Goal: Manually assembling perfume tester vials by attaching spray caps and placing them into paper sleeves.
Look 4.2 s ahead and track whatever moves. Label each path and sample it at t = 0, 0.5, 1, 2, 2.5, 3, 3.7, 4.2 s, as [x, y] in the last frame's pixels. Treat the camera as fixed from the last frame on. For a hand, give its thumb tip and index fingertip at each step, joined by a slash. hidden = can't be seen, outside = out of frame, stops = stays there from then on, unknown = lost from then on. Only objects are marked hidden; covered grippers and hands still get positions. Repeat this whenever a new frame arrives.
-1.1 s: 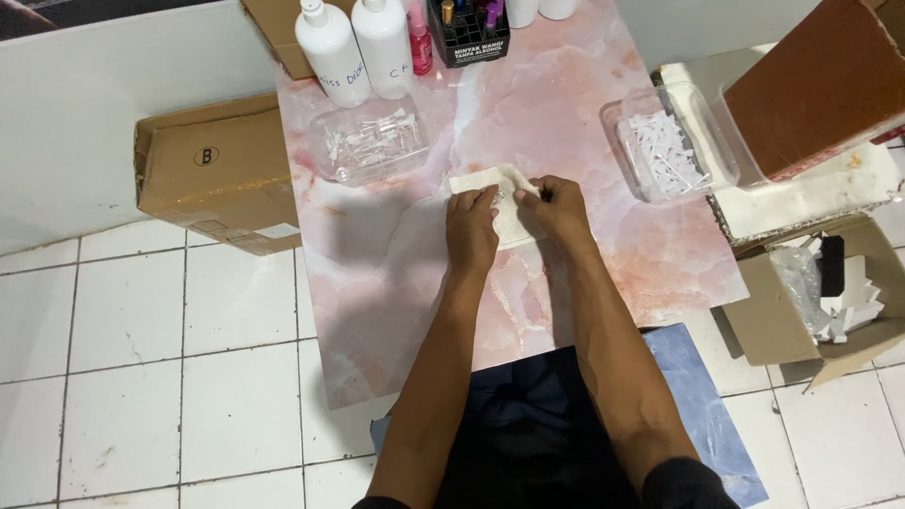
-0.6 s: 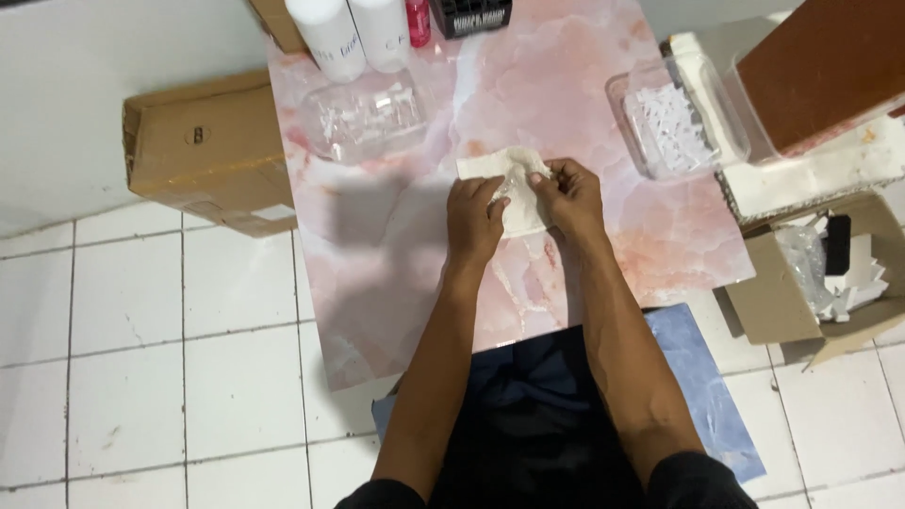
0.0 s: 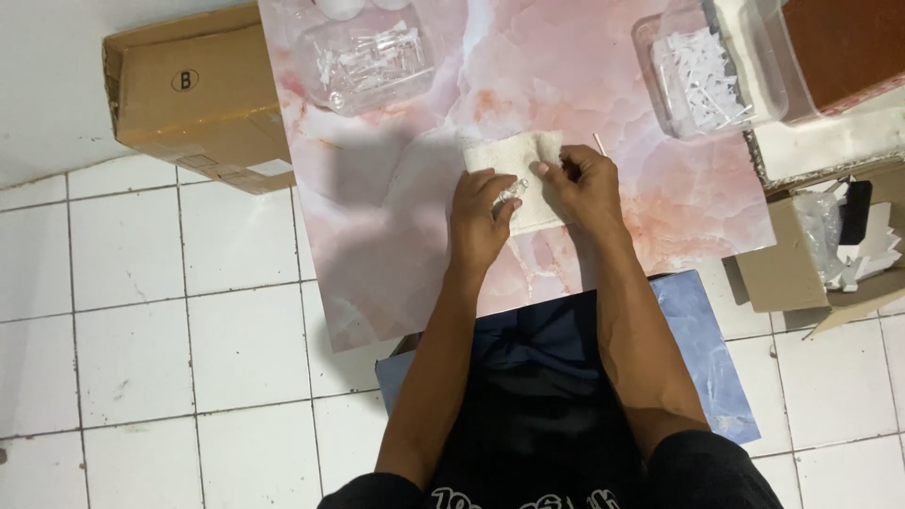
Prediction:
white folded tissue: [523, 180] [526, 185] [524, 191] [522, 188] [521, 187] [526, 183] [535, 167] [544, 155]
small clear tester vial: [511, 191] [516, 182] hidden hidden hidden [516, 180] [519, 148] [524, 131]
left hand: [518, 197]/[512, 177] [523, 189]/[521, 174] [519, 188]/[522, 168] [519, 188]/[516, 175] [517, 188]/[514, 175] [516, 189]/[517, 172] [519, 160]/[520, 138] [525, 142]/[528, 119]
right hand: [542, 163]/[550, 157] [539, 166]/[530, 176] [528, 171]/[526, 169] [522, 183]/[526, 172] [521, 183]/[527, 169] [555, 154]/[542, 155] [551, 134]/[550, 134] [581, 112]/[563, 134]

